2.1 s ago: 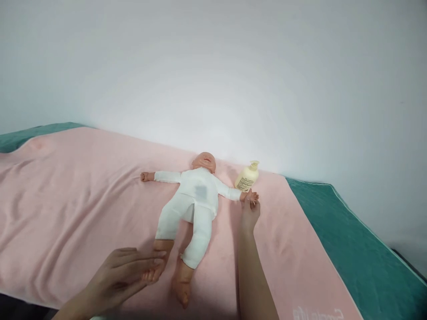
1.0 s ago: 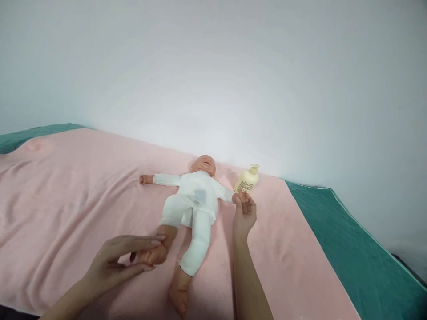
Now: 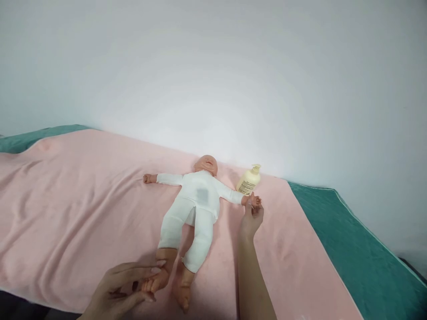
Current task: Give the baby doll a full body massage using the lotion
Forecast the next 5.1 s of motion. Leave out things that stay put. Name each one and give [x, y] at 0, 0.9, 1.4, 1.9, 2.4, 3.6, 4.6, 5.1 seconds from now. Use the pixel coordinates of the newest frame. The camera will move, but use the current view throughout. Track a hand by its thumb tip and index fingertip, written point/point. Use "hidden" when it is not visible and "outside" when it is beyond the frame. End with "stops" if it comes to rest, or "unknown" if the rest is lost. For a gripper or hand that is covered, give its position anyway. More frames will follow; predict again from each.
left hand: [152, 290]/[158, 269] [174, 217]/[175, 203] [145, 291]/[152, 267] [149, 304]/[164, 293] [169, 235]/[173, 223] [151, 307]/[165, 296] unknown
right hand: [249, 199]/[254, 198] [223, 204]/[223, 196] [251, 201]/[252, 200] [250, 200]/[253, 199] [219, 207]/[217, 197] [253, 204]/[261, 204] [177, 306]/[188, 276] [190, 297]/[192, 274]

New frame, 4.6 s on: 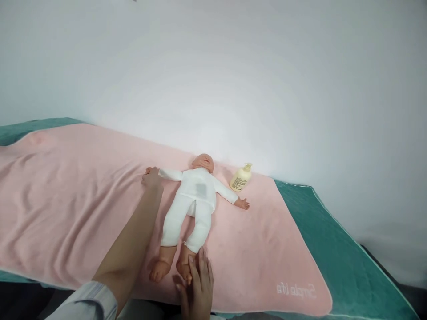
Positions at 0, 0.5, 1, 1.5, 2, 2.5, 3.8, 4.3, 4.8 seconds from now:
right hand: [182, 281]/[192, 257] [193, 274]/[195, 255] [215, 225]/[215, 209] [215, 204]/[216, 192] [204, 261]/[206, 241] [198, 277]/[206, 257] [211, 220]/[216, 205] [202, 270]/[205, 253] [206, 263]/[210, 245]

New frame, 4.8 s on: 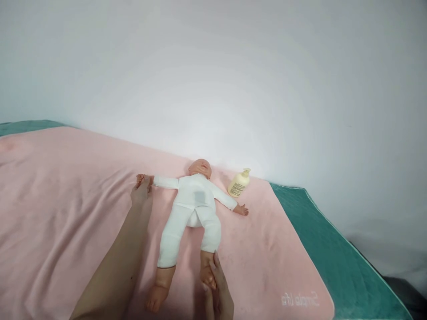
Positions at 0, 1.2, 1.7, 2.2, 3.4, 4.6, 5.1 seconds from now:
right hand: [208, 281]/[212, 260] [214, 246]/[217, 226] unknown

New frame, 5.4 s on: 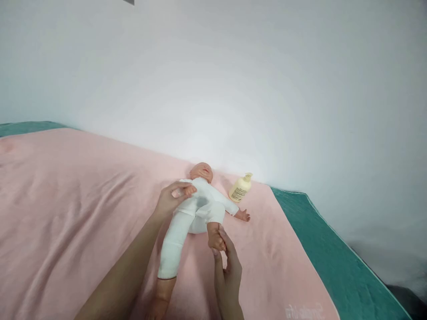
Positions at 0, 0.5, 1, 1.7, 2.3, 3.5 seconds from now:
left hand: [190, 193]/[190, 186] [145, 183]/[147, 185] [159, 176]/[160, 175] [194, 207]/[198, 204] [152, 177]/[153, 178] [196, 203]/[200, 198]
right hand: [218, 248]/[221, 229] [202, 300]/[204, 282] [214, 289]/[215, 270] [215, 225]/[219, 211] [214, 282]/[215, 262] [218, 244]/[218, 226]

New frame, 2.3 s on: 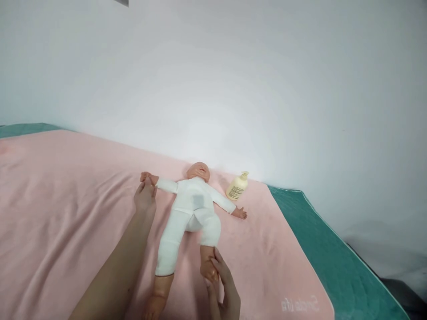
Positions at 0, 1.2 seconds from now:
left hand: [150, 177]/[151, 177] [193, 201]/[197, 197]
right hand: [211, 277]/[212, 258] [214, 241]/[215, 223]

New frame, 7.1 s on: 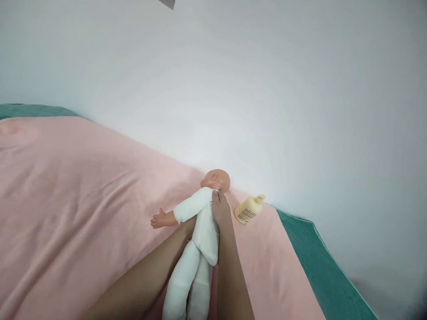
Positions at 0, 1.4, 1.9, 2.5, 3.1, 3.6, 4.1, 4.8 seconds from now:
right hand: [211, 181]/[216, 177] [229, 247]/[233, 237] unknown

